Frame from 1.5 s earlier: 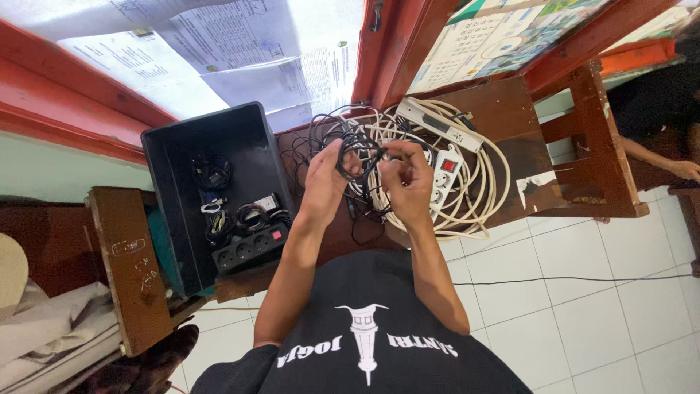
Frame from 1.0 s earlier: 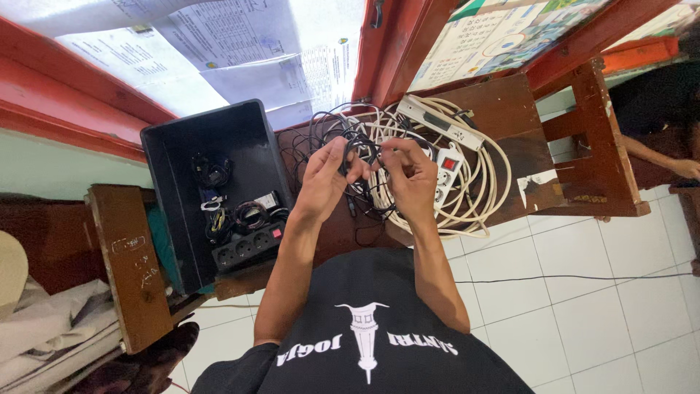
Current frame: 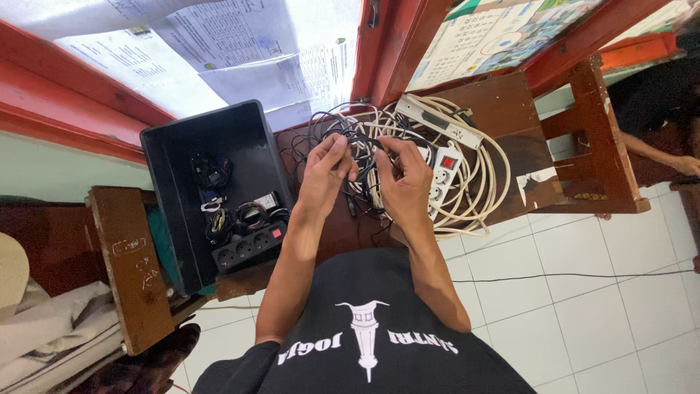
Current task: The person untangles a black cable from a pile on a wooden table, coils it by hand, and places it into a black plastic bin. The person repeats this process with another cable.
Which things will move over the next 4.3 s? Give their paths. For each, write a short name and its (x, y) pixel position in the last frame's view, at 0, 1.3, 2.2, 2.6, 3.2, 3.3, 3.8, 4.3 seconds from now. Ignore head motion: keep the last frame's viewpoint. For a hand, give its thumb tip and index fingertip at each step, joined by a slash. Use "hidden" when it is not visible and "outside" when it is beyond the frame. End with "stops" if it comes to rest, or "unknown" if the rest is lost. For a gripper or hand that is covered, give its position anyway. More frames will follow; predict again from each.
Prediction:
thin black cable: (359, 153) (369, 145) (364, 151) (364, 149) (357, 174) (356, 171) (346, 148) (333, 138)
left hand: (340, 137)/(344, 155) (351, 165)/(365, 135) (338, 158)/(365, 143) (334, 154)/(360, 138) (346, 158)/(360, 182) (348, 157)/(358, 181) (320, 138)/(339, 150) (298, 131)/(319, 137)
right hand: (378, 153)/(381, 141) (390, 145)/(391, 139) (377, 158)/(383, 139) (380, 163)/(382, 144) (372, 167)/(360, 161) (371, 167)/(357, 157) (379, 178)/(374, 182) (377, 175)/(368, 183)

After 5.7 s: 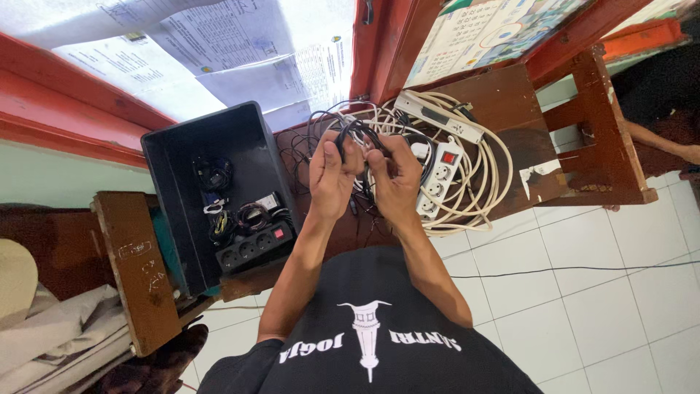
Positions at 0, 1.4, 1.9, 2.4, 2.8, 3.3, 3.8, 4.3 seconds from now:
left hand: (327, 142)/(351, 148) (327, 133)/(344, 152) (337, 140)/(354, 147) (335, 135)/(344, 157) (331, 131)/(339, 158) (347, 136)/(353, 156) (346, 136)/(347, 155) (326, 137)/(336, 155)
right hand: (372, 151)/(370, 140) (367, 155)/(364, 151) (358, 157)/(379, 142) (364, 162)/(369, 148) (365, 164)/(364, 147) (370, 148)/(380, 147) (380, 152)/(378, 152) (390, 150)/(384, 151)

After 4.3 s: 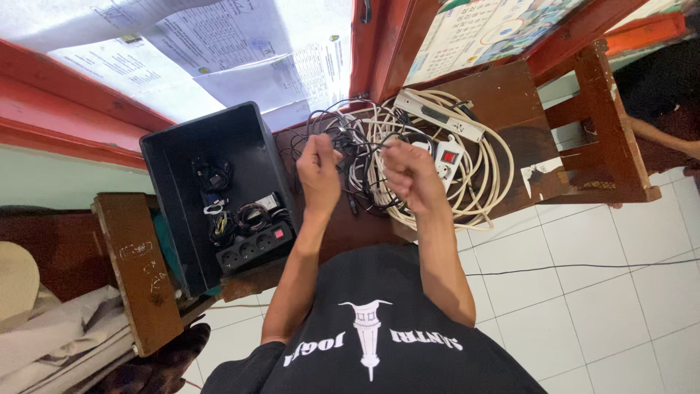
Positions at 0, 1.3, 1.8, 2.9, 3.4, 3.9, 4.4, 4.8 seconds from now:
thin black cable: (343, 144) (343, 149) (310, 132) (370, 123) (381, 127) (409, 127) (387, 134) (398, 140)
left hand: (324, 136)/(334, 154) (299, 135)/(320, 145) (272, 139)/(293, 147) (363, 132)/(373, 134) (363, 124)/(379, 132) (408, 140)/(415, 140) (376, 131)/(385, 144) (387, 159)/(394, 163)
right hand: (389, 148)/(383, 150) (338, 170)/(338, 161) (404, 139)/(391, 145) (406, 142)/(395, 148) (450, 168)/(443, 186) (398, 160)/(396, 159) (420, 160)/(411, 161) (403, 139)/(402, 117)

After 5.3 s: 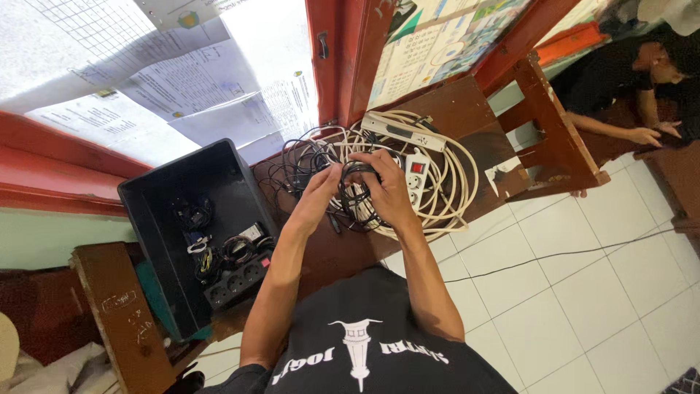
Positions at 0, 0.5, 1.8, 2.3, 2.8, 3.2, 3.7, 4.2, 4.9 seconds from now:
thin black cable: (357, 180) (356, 176) (355, 163) (352, 163) (347, 166) (351, 166) (318, 151) stops
left hand: (339, 165)/(355, 175) (329, 160)/(347, 171) (337, 152)/(344, 169) (332, 151)/(342, 168) (329, 152)/(339, 168) (329, 156)/(340, 172) (291, 144)/(305, 157) (299, 145)/(312, 159) (300, 146)/(318, 155)
right hand: (362, 170)/(351, 157) (360, 166)/(356, 165) (356, 169)/(361, 162) (360, 175)/(358, 157) (351, 182)/(354, 175) (359, 175)/(354, 174) (423, 156)/(405, 167) (346, 171)/(364, 152) (351, 171)/(360, 191)

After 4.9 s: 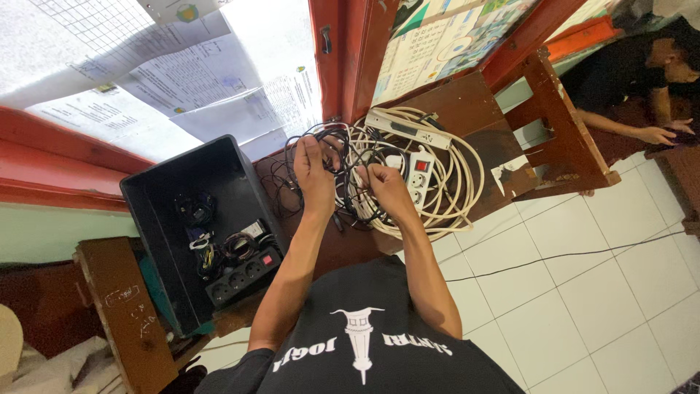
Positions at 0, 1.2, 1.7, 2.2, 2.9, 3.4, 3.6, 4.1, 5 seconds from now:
thin black cable: (331, 147) (351, 155) (332, 145) (348, 156) (369, 159) (363, 154) (360, 156) (353, 164) (345, 178)
left hand: (309, 140)/(326, 150) (341, 142)/(342, 150) (309, 131)/(321, 144) (326, 145)/(342, 152) (356, 180)/(365, 149) (365, 184)/(360, 142) (358, 182)/(358, 145) (338, 177)/(355, 150) (331, 153)/(352, 181)
right hand: (359, 167)/(367, 187) (360, 165)/(363, 159) (378, 170)/(370, 191) (368, 160)/(365, 158) (401, 147)/(394, 150) (389, 148)/(382, 154) (393, 147)/(386, 151) (394, 163)/(392, 172) (361, 168)/(359, 172)

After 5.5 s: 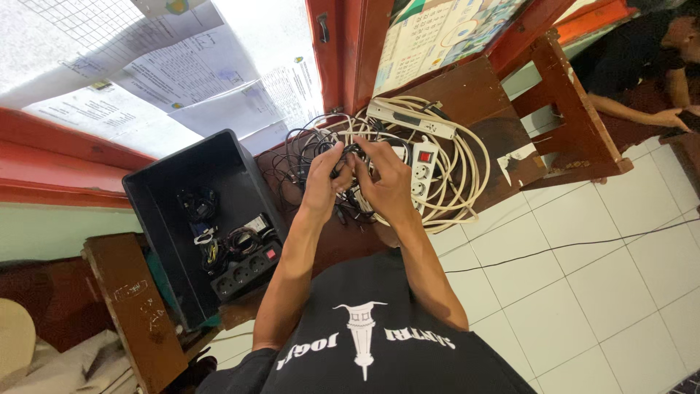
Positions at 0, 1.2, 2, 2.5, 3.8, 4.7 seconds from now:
thin black cable: (350, 160) (352, 158) (360, 159) (359, 158) (364, 160) (356, 160)
left hand: (335, 146)/(349, 167) (329, 157)/(354, 148) (350, 182)/(365, 144) (336, 160)/(364, 145) (362, 192)/(367, 146) (344, 184)/(362, 152)
right hand: (357, 158)/(355, 136) (375, 150)/(369, 150) (394, 144)/(384, 151) (380, 149)/(375, 136) (371, 152)/(375, 148) (368, 154)/(371, 149)

